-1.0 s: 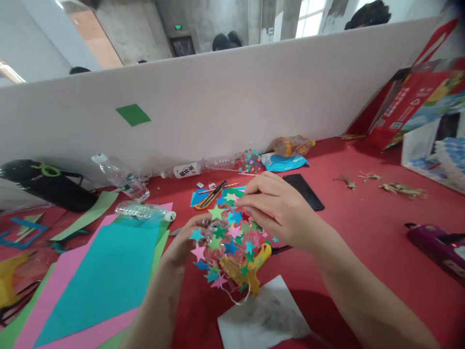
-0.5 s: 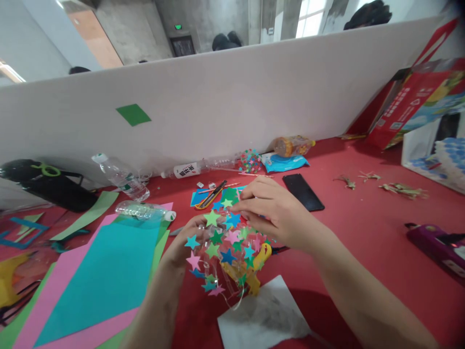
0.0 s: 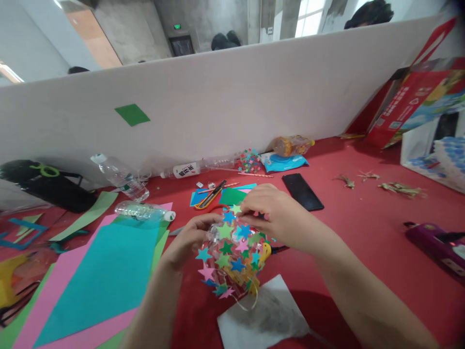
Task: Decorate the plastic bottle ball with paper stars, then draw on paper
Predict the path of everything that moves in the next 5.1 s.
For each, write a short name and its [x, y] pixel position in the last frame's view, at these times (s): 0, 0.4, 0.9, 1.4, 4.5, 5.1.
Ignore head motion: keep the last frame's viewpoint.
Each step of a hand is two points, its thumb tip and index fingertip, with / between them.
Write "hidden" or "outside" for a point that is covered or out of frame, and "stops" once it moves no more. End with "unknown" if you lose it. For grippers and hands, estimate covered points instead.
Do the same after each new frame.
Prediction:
plastic bottle ball covered with colorful paper stars: [231, 252] [233, 253] [230, 254] [225, 253] [211, 206] [209, 204]
left hand: [211, 237]/[221, 222] [211, 237]/[221, 220] [210, 237]/[220, 221] [207, 235]/[216, 221] [189, 209]/[196, 207] [196, 213]/[198, 207]
right hand: [240, 218]/[240, 224] [238, 223]/[240, 230] [239, 220]/[236, 225] [238, 227]/[241, 232] [237, 220]/[229, 232] [232, 219]/[226, 225]

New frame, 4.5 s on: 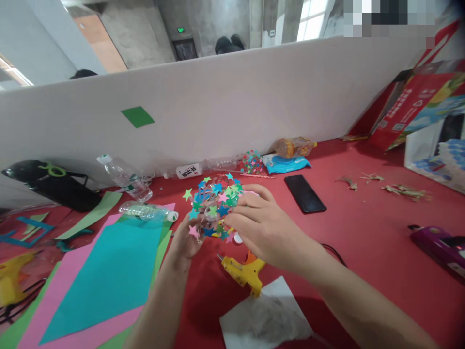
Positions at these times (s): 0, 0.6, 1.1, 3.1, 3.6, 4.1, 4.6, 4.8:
plastic bottle ball covered with colorful paper stars: [214, 207] [212, 205] [212, 204] [210, 202] [211, 199] [215, 199] [214, 197] [211, 193]
left hand: [192, 209]/[199, 208] [199, 214]/[201, 207] [199, 213]/[198, 211] [195, 211]/[195, 206] [197, 212]/[193, 212] [200, 211]/[196, 211] stops
right hand: [240, 220]/[232, 232] [236, 219]/[229, 226] [235, 218]/[231, 227] [234, 222]/[226, 224] [237, 220]/[229, 225] [238, 216]/[234, 220] [239, 216]/[236, 218] [252, 202]/[239, 196]

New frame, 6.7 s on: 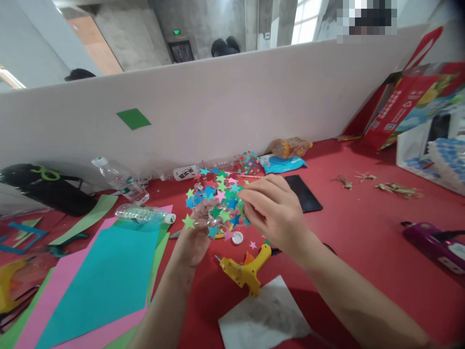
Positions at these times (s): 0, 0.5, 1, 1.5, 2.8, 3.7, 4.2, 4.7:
plastic bottle ball covered with colorful paper stars: [215, 205] [213, 203] [211, 204] [213, 207] [210, 202] [215, 214] [211, 217] [213, 206]
left hand: [212, 222]/[206, 213] [207, 222]/[201, 215] [204, 220]/[201, 208] [202, 221]/[193, 219] [202, 220]/[192, 223] unknown
right hand: [247, 199]/[239, 202] [242, 205]/[231, 210] [241, 206]/[236, 211] [239, 204]/[241, 212] [246, 200]/[236, 201] [258, 193]/[248, 193] [243, 212]/[236, 201] [236, 237]/[223, 236]

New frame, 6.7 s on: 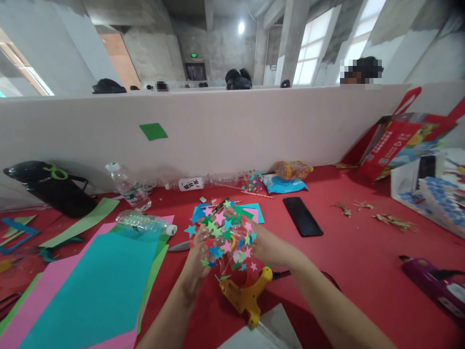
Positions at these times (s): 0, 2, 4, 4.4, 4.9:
plastic bottle ball covered with colorful paper stars: [224, 238] [222, 221] [222, 242] [220, 237] [231, 237]
left hand: [215, 235]/[210, 223] [218, 224]/[221, 219] unknown
right hand: [245, 243]/[225, 218] [239, 251]/[233, 213] [241, 249]/[225, 218] [240, 246]/[225, 214] [255, 204]/[243, 206]

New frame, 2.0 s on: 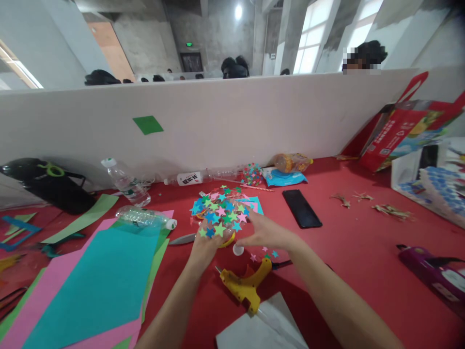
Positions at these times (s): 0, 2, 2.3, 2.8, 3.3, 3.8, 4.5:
plastic bottle ball covered with colorful paper stars: [221, 214] [220, 235] [219, 230] [229, 230] [216, 216] [215, 206] [223, 205]
right hand: [238, 243]/[232, 206] [240, 241]/[224, 211] [239, 238]/[223, 207] [253, 197]/[242, 200] [250, 203]/[246, 208] [239, 217]/[237, 218] [240, 215]/[239, 207]

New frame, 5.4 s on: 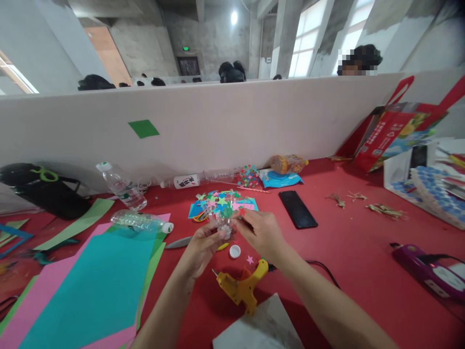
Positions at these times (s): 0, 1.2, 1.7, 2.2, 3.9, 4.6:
plastic bottle ball covered with colorful paper stars: [219, 211] [211, 225] [229, 243] [229, 241] [224, 218] [241, 191]
left hand: [227, 231]/[230, 222] [200, 253]/[200, 233] unknown
right hand: [235, 219]/[236, 227] [241, 223]/[239, 221] [247, 199]/[237, 209] [246, 198]/[244, 215] [237, 209]/[235, 214] [250, 188]/[248, 186]

